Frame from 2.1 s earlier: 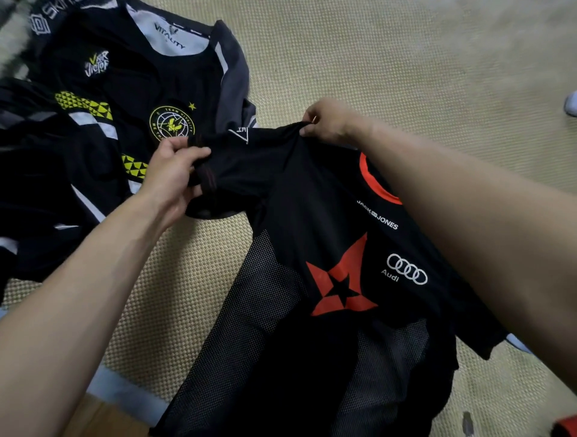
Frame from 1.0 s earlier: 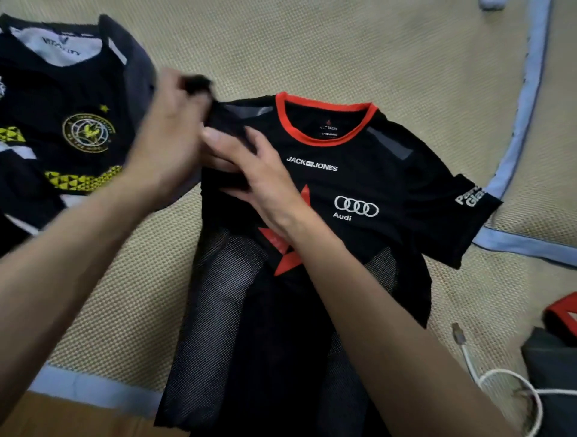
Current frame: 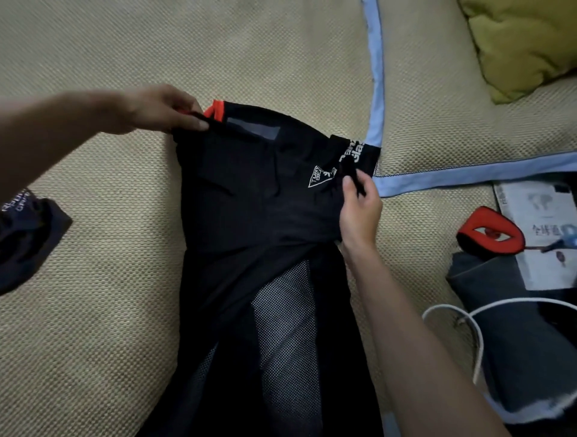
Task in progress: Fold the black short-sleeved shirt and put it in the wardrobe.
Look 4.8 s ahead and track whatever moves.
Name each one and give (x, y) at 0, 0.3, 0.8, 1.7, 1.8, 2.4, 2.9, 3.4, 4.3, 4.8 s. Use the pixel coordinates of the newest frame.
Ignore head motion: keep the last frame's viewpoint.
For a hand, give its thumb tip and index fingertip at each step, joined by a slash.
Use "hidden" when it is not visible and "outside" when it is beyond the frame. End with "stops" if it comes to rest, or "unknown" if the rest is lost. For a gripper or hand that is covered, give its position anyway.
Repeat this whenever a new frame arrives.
black short-sleeved shirt with red collar and red star logo: (266, 279) (275, 268) (275, 284) (271, 341) (273, 338) (293, 321) (292, 290) (284, 273) (281, 276) (273, 254)
left hand: (203, 128)/(198, 134) (211, 97)/(208, 92) (261, 318)/(242, 304) outside outside outside (309, 339)/(307, 303) (304, 184)/(291, 151) (197, 139)/(184, 129) (218, 106)/(218, 100)
right hand: (347, 179)/(351, 172) (377, 161)/(377, 160) (363, 204)/(386, 199) (295, 421)/(299, 422) (317, 412)/(309, 407) (366, 393)/(357, 389) (369, 404)/(386, 415) (342, 184)/(329, 183) (272, 186)/(267, 163) (278, 124)/(280, 120)

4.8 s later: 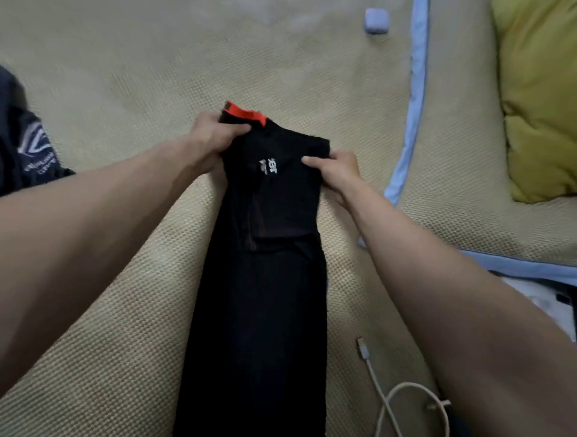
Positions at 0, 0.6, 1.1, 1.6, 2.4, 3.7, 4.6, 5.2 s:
black short-sleeved shirt with red collar and red star logo: (261, 284) (265, 300) (259, 319) (260, 385) (194, 425) hidden hidden hidden
left hand: (251, 132)/(253, 128) (219, 281)/(209, 283) (233, 239)/(222, 205) (195, 415)/(202, 404) (155, 403)/(128, 389) unknown
right hand: (302, 163)/(305, 159) (327, 285)/(318, 264) (296, 237)/(307, 207) (311, 406)/(309, 386) (242, 387)/(261, 350) unknown

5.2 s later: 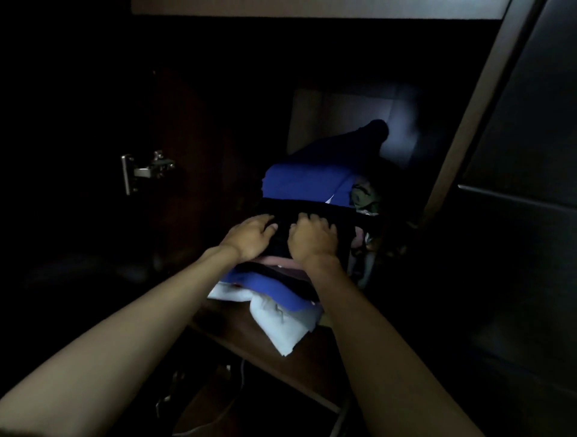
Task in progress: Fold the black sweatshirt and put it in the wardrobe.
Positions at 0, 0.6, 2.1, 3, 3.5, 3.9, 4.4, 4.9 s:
black short-sleeved shirt with red collar and red star logo: (287, 230) (269, 280) hidden hidden hidden hidden hidden hidden
left hand: (275, 224)/(272, 214) outside unknown
right hand: (294, 225)/(302, 220) outside unknown

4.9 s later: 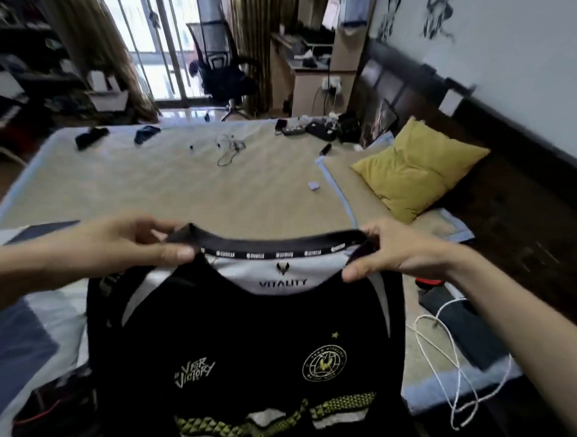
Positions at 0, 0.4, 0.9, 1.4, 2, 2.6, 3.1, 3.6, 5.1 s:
black Vitality sweatshirt jersey with yellow chevron: (261, 405) (257, 329) (253, 342) (253, 330) (249, 327) (256, 334) (255, 336) (253, 340) (240, 335)
left hand: (183, 261)/(206, 240) (213, 260)/(210, 267) (218, 258)/(214, 264) (213, 245)/(207, 242) (311, 288)/(306, 273) (281, 292)/(277, 277) (278, 295)/(275, 280) (206, 288)/(196, 276) (159, 288)/(162, 283)
right hand: (345, 281)/(337, 267) (303, 265)/(302, 266) (272, 250)/(276, 257) (269, 242)/(281, 244) (329, 260)/(339, 263) (329, 291)/(332, 282) (343, 293)/(341, 282) (343, 295)/(341, 282) (160, 280)/(168, 290)

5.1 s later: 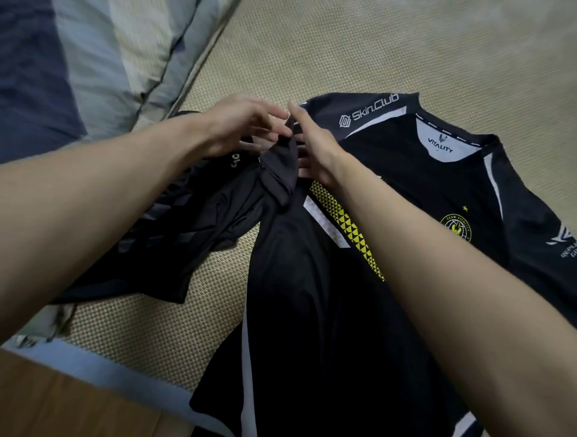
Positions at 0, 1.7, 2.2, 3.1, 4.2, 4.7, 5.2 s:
black Vitality sweatshirt jersey with yellow chevron: (370, 302) (391, 295) (444, 349) (463, 319) (439, 313) (442, 334) (447, 346)
left hand: (275, 128)/(285, 121) (344, 72)/(350, 81) outside (573, 153)/(565, 143) (524, 150)/(519, 138) (469, 300)/(463, 292) (393, 388)/(369, 361)
right hand: (285, 112)/(284, 139) (325, 116)/(320, 124) outside/(522, 266) outside outside (575, 348)/outside (460, 404)/(440, 414)

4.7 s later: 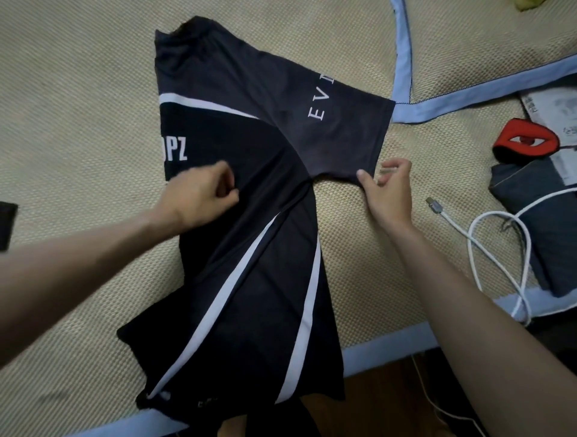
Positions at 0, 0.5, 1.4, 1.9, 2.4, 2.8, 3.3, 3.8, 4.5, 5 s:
black Vitality sweatshirt jersey with yellow chevron: (252, 234) (246, 244) (245, 287) (265, 239) (263, 230) (266, 228) (252, 198) (235, 193) (244, 169) (225, 119)
left hand: (237, 192)/(230, 188) (215, 311)/(196, 301) outside/(319, 436) (226, 410)/(206, 396) outside/(217, 435) (273, 207)/(271, 200) (305, 126)/(304, 97) (157, 65)/(144, 64) outside outside
right hand: (360, 171)/(382, 166) (273, 285)/(280, 301) (328, 352)/(323, 357) (339, 350)/(348, 348) (346, 353)/(350, 352) (351, 198)/(339, 207) (356, 132)/(362, 134) (255, 134)/(264, 123) (275, 40)/(278, 36) outside

